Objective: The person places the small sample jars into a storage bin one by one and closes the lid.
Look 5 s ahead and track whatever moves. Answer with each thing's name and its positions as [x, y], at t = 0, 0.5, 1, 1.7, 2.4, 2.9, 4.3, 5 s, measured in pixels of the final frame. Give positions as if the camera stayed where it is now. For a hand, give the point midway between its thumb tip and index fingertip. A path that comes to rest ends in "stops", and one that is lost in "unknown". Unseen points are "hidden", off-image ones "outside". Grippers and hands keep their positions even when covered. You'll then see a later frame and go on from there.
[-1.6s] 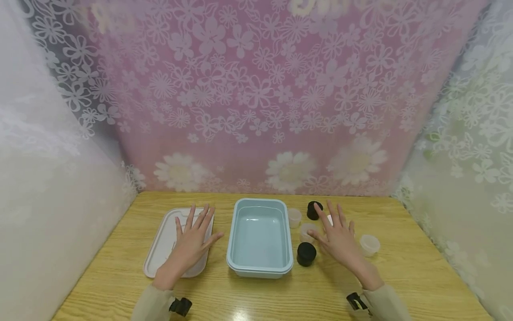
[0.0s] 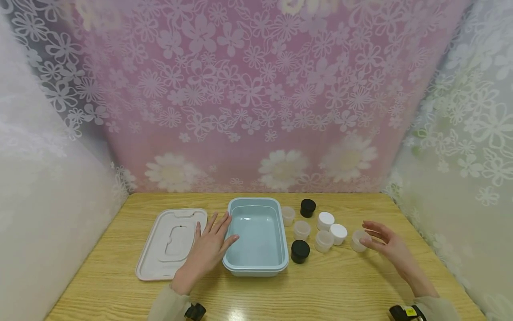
small clear plastic jar: [360, 241] [360, 239] [359, 227] [327, 214] [276, 217] [254, 231] [240, 258] [240, 258]
right hand: [367, 229] [365, 235] [362, 223] [330, 211] [279, 215] [256, 229] [247, 253] [269, 231]

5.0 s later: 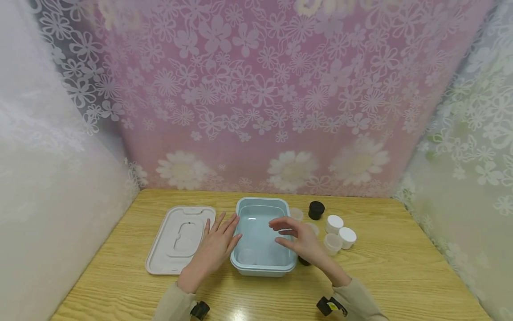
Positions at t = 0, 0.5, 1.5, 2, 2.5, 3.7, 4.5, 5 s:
small white jar: [346, 237] [346, 237] [347, 237] [351, 234] [352, 225] [281, 218] [257, 232] [252, 239]
right hand: [277, 231] [315, 219] [353, 232] [355, 231] [357, 223] [286, 218] [263, 231] [258, 239]

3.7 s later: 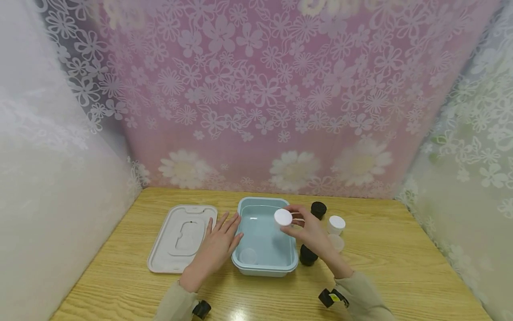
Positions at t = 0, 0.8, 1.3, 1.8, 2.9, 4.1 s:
small white jar: [283, 218] [259, 232] [254, 238] [250, 240] stops
right hand: [288, 218] [264, 231] [259, 238] [258, 236] [290, 214] [341, 235]

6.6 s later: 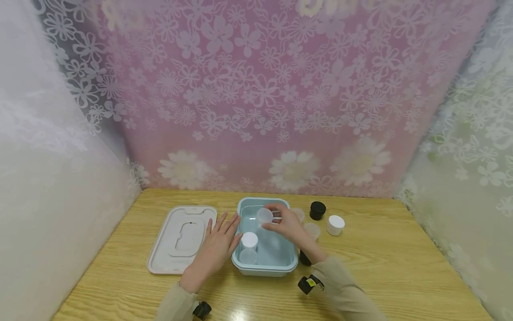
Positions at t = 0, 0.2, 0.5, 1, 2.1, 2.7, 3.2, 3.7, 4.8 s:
small clear plastic jar: [265, 217] [261, 218] [259, 223] [249, 226] stops
small black jar: [305, 259] [305, 259] [305, 259] [305, 259] [305, 259] [305, 259] [310, 254] [313, 244] [292, 208]
right hand: [269, 215] [266, 218] [263, 222] [259, 223] [295, 211] [317, 232] [314, 247] [318, 239] [298, 203]

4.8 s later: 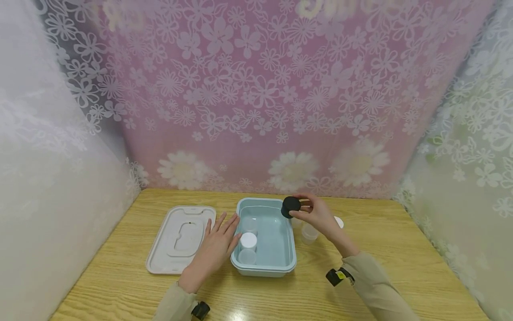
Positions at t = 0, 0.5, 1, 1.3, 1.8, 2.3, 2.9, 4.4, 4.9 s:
small black jar: [291, 207] [269, 208] [264, 218] [262, 219] [262, 219] [258, 218] [249, 214] stops
right hand: [297, 204] [275, 205] [268, 216] [267, 217] [272, 217] [268, 218] [263, 216] [303, 205] [317, 221]

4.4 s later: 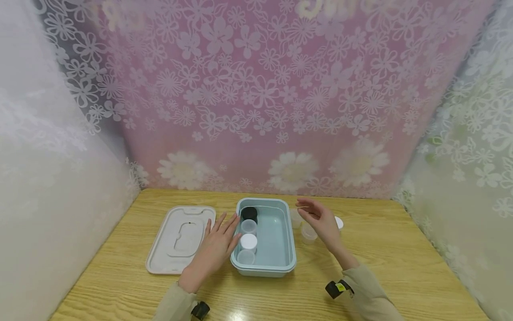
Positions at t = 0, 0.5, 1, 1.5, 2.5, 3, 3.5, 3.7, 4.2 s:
small clear plastic jar: [309, 233] [309, 233] [310, 233] [311, 225] [284, 223] [271, 244] [269, 254] stops
right hand: [303, 205] [317, 221] [315, 229] [316, 222] [289, 222] [276, 242] [275, 255] [275, 257] [274, 248]

